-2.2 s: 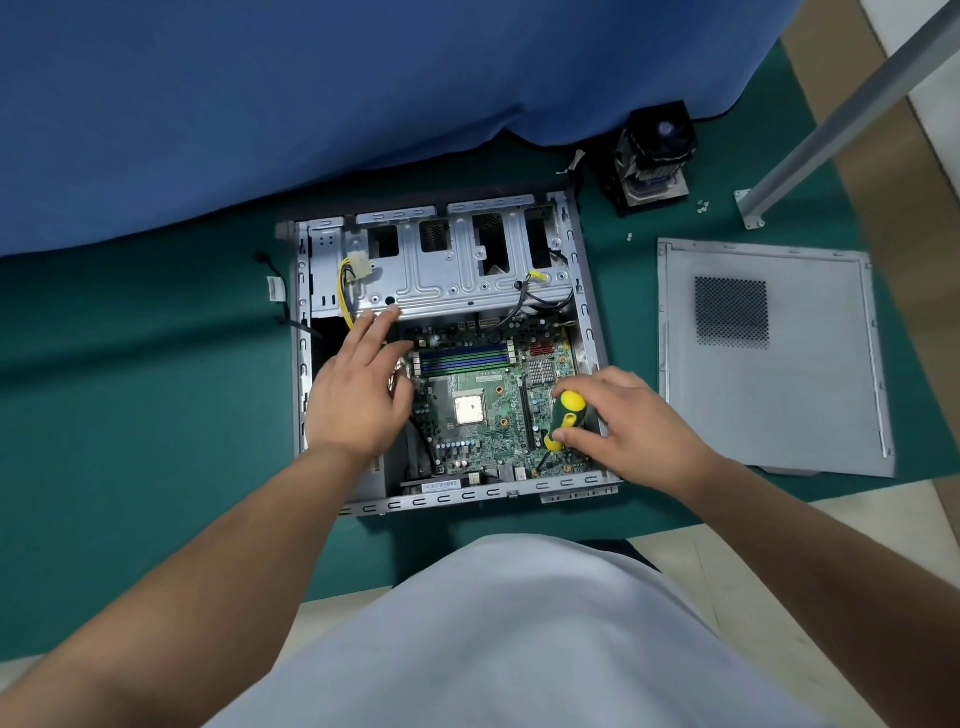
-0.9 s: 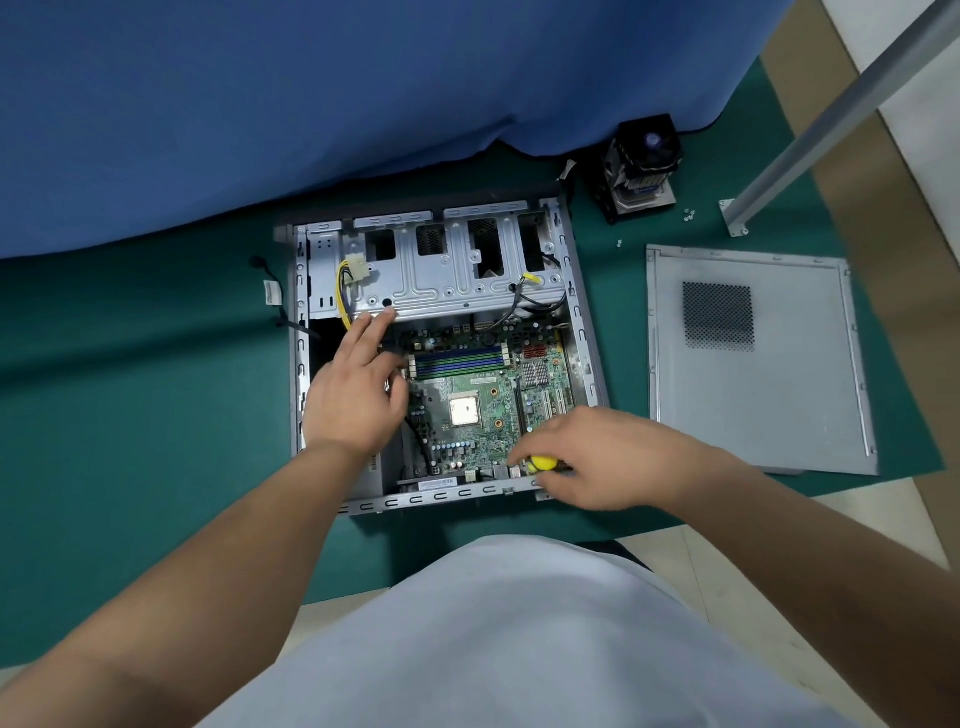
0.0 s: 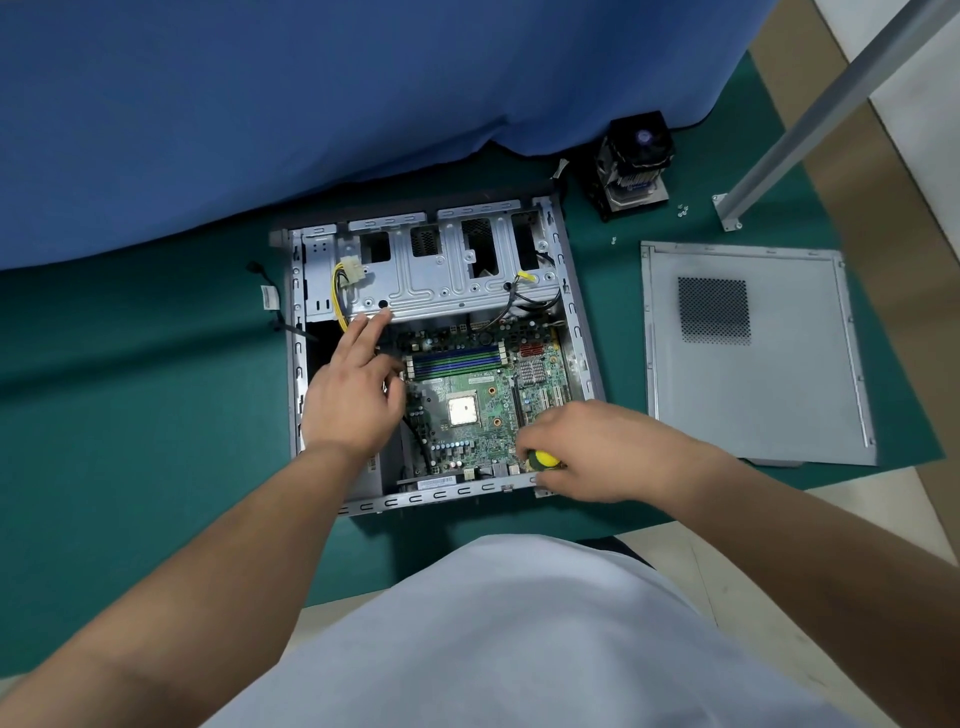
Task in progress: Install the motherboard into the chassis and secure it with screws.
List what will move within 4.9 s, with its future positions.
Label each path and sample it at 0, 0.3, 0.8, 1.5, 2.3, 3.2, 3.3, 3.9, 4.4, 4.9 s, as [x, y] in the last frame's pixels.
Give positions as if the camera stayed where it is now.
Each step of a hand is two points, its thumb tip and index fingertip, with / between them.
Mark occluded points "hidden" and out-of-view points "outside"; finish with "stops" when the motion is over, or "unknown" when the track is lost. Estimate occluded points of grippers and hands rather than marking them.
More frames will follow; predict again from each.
yellow and green screwdriver: [543, 458] [541, 450] [547, 457] [541, 458] [541, 458] [542, 457] [547, 452] [543, 454] [570, 380] [601, 300]
left hand: [396, 375]/[400, 383] [396, 375]/[399, 383] [396, 375]/[399, 383] [396, 376]/[399, 384] [395, 375]/[398, 383] [395, 376]/[398, 385] [395, 376]/[398, 384] [396, 375]/[399, 382] [464, 371]/[473, 364] [577, 248]/[588, 262]
right hand: [527, 475]/[527, 449] [537, 488]/[511, 443] [547, 474]/[533, 459] [517, 494]/[525, 442] [520, 483]/[523, 438] [531, 465]/[532, 442] [520, 464]/[539, 431] [526, 459]/[543, 438] [567, 369]/[579, 365] [606, 330]/[592, 301]

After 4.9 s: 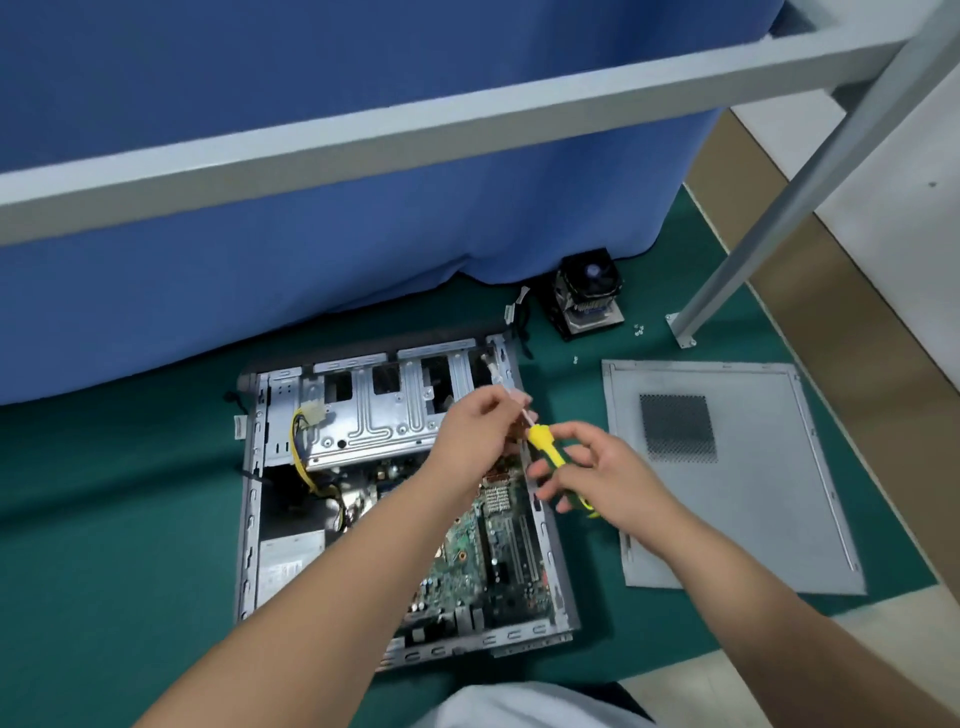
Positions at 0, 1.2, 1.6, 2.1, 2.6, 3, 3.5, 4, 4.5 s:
yellow and green screwdriver: [546, 444] [584, 348] [584, 351] [603, 347] [541, 447] [501, 495] [465, 530] [466, 474] [475, 480]
small silver screw: [574, 362] [574, 362] [574, 360] [572, 359] [494, 461] [452, 526] [384, 465] [371, 476] [377, 487]
left hand: [519, 396]/[530, 408] [480, 370]/[467, 326] [478, 369]/[467, 325] [474, 362]/[467, 327] [485, 466]/[493, 462] [450, 530]/[452, 523] [385, 470]/[380, 467] [371, 483]/[373, 481] [380, 490]/[385, 491]
right hand: [553, 474]/[537, 445] [580, 355]/[572, 351] [580, 355]/[580, 358] [580, 363]/[575, 359] [494, 470]/[502, 462] [453, 527]/[465, 520] [433, 552]/[448, 553] [492, 478]/[505, 440] [507, 472]/[525, 460]

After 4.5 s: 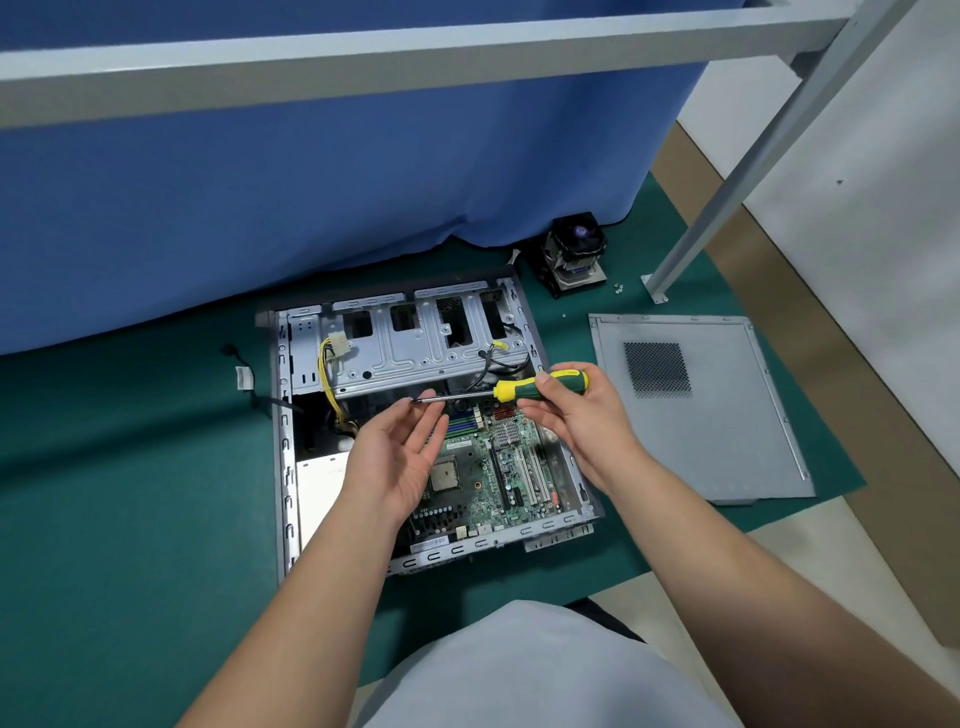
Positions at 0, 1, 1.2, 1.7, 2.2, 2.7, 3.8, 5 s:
yellow and green screwdriver: [507, 390] [520, 398] [532, 392] [547, 421] [555, 450] [560, 469] [562, 482] [561, 499]
small silver screw: [415, 399] [433, 403] [445, 395] [503, 470] [537, 496] hidden hidden hidden
left hand: [417, 405]/[422, 405] [435, 416]/[438, 410] [432, 421]/[432, 409] [404, 420]/[398, 375] [399, 424]/[394, 376] stops
right hand: [538, 378]/[551, 371] [553, 388]/[569, 374] [567, 383]/[584, 370] [551, 412]/[555, 384] [548, 460]/[545, 428] [554, 477]/[551, 451] [544, 498]/[561, 474] [559, 499]/[557, 474]

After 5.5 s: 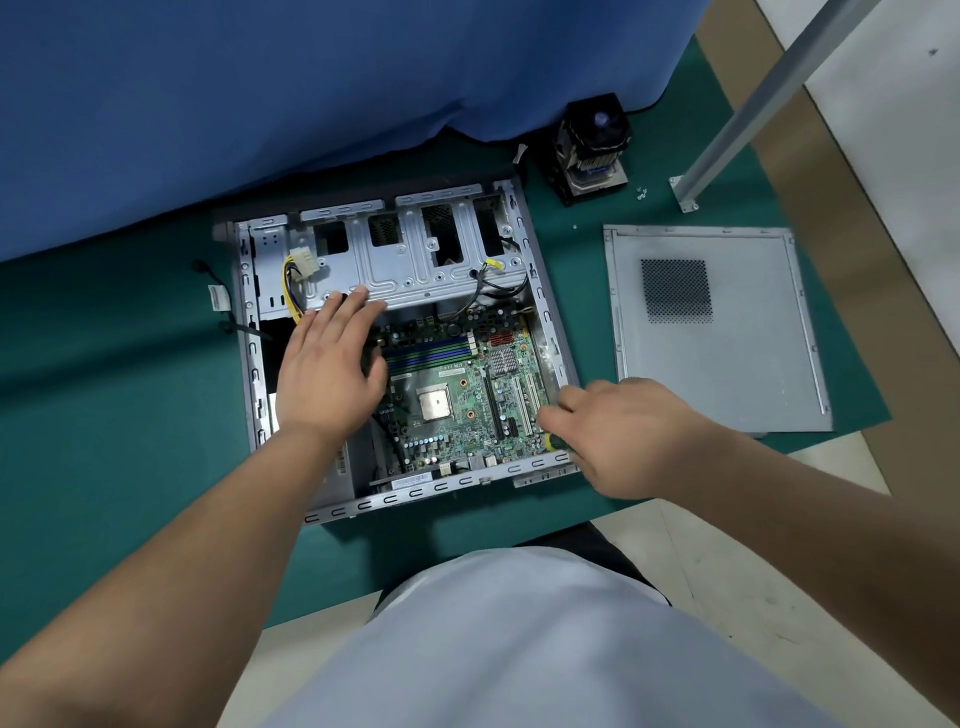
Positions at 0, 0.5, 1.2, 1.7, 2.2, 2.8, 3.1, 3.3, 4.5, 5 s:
right hand: [559, 444]/[549, 414] [555, 436]/[555, 411] [526, 433]/[563, 404] [534, 440]/[557, 405] [549, 437]/[550, 399] [574, 433]/[555, 409] [547, 438]/[551, 405] [556, 429]/[550, 405] [537, 432]/[556, 401] [559, 432]/[559, 412]

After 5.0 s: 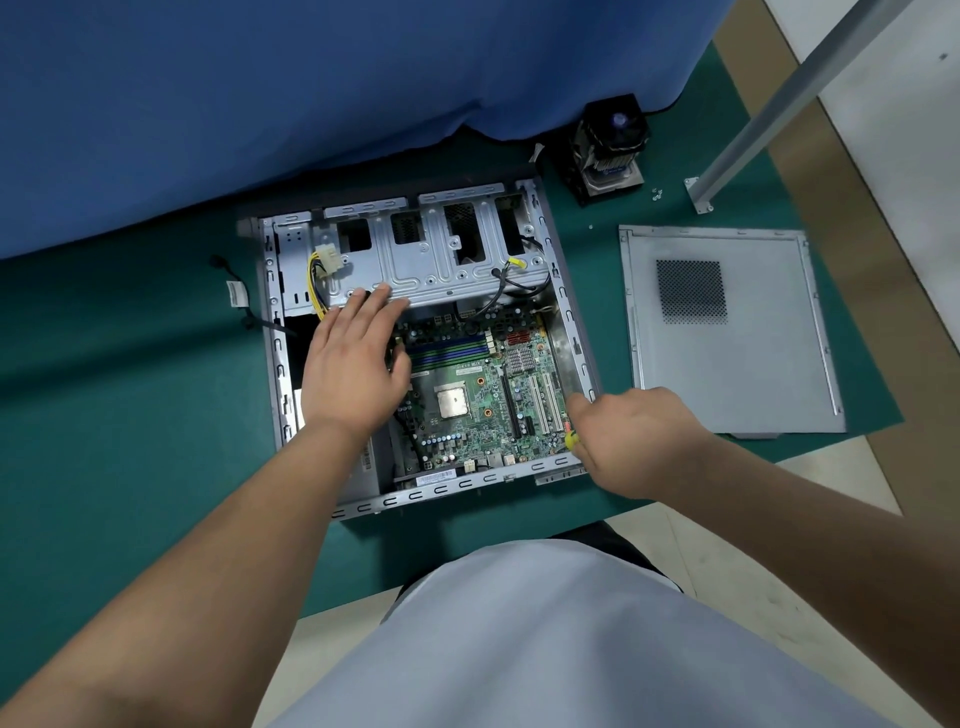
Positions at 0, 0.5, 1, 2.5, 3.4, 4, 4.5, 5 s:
yellow and green screwdriver: [571, 440] [569, 364] [519, 346] [504, 307] stops
left hand: [397, 348]/[394, 300] [435, 362]/[434, 347] [495, 343]/[491, 365] [363, 458]/[370, 467] [399, 487]/[372, 486] [442, 470]/[395, 481] [420, 476]/[413, 481] [430, 471]/[426, 468]
right hand: [583, 431]/[582, 410] [588, 364]/[607, 350] [521, 374]/[534, 372] [507, 322]/[529, 320] [507, 325]/[528, 324] stops

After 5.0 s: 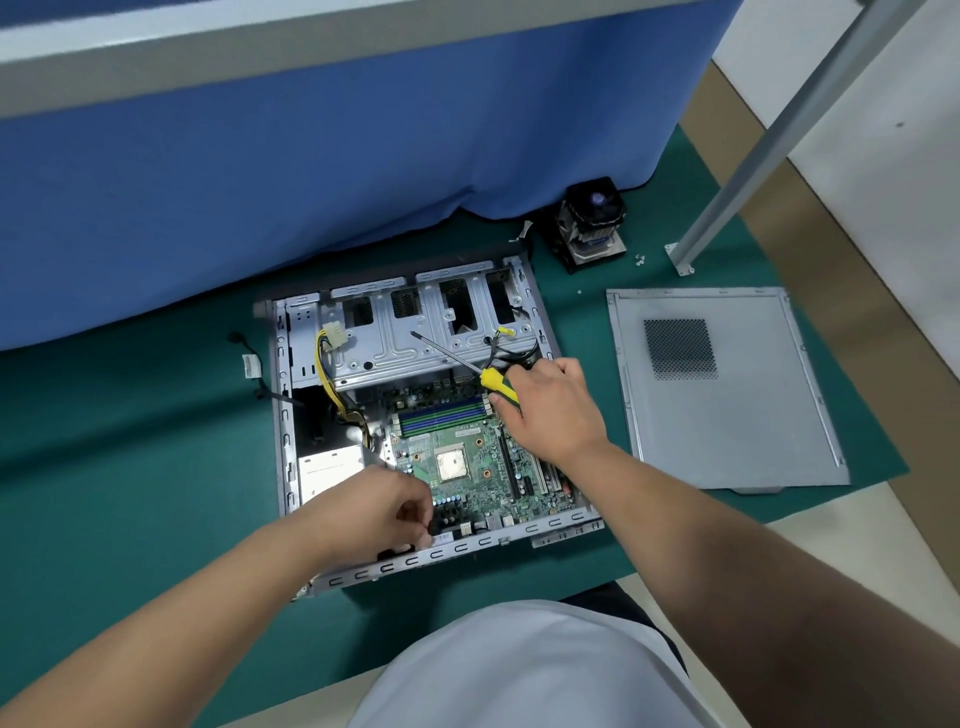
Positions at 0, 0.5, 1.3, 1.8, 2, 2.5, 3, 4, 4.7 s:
yellow and green screwdriver: [490, 378] [490, 379] [567, 288] [610, 280] [593, 282] [591, 282] [586, 295] [485, 417] [464, 435]
small silver screw: [579, 293] [579, 293] [579, 293] [579, 293] [577, 297] [572, 308] [537, 315] [452, 459] [370, 421]
left hand: [426, 535]/[421, 532] [433, 540]/[425, 537] [466, 375]/[470, 372] [458, 303]/[451, 261] [454, 307]/[450, 262] [457, 309]/[450, 262] [473, 326]/[474, 301] [448, 463]/[450, 457] [368, 426]/[366, 417]
right hand: [497, 391]/[517, 390] [495, 392]/[517, 390] [551, 311]/[559, 321] [591, 284]/[593, 292] [581, 290]/[581, 289] [577, 296]/[574, 297] [539, 318]/[541, 312] [452, 459]/[457, 454] [476, 421]/[476, 413]

